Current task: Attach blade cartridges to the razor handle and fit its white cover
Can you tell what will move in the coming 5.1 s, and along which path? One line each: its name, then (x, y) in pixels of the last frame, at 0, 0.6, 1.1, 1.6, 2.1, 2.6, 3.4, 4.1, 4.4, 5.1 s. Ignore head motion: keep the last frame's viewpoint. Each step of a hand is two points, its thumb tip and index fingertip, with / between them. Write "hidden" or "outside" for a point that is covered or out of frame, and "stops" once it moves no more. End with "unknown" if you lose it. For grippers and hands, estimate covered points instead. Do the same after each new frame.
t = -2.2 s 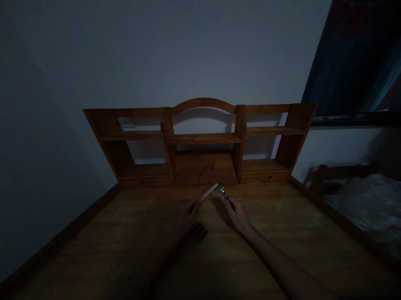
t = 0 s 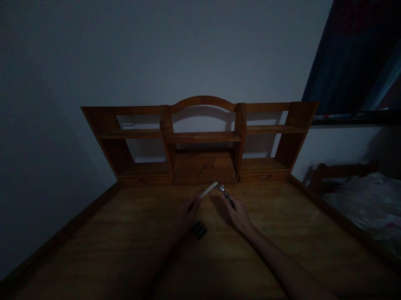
right hand: (224, 198)/(221, 201) (224, 198)/(220, 201) (224, 199)/(220, 202) (224, 198)/(221, 203) (224, 198)/(221, 201) (224, 198)/(221, 202) (229, 198)/(225, 210) (226, 197)/(221, 202) (227, 197)/(223, 206) (224, 201)/(225, 210)

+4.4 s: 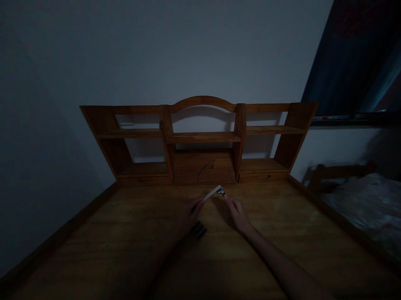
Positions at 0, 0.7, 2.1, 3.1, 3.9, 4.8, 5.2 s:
silver and black razor handle: (226, 198) (228, 200) (230, 200) (225, 205) (228, 208) (230, 204) (229, 205)
right hand: (226, 197)/(223, 206) (223, 201)/(225, 210) (226, 201)/(223, 204) (222, 203)/(221, 211) (223, 204)/(225, 219) (225, 201)/(231, 213) (224, 201)/(230, 214)

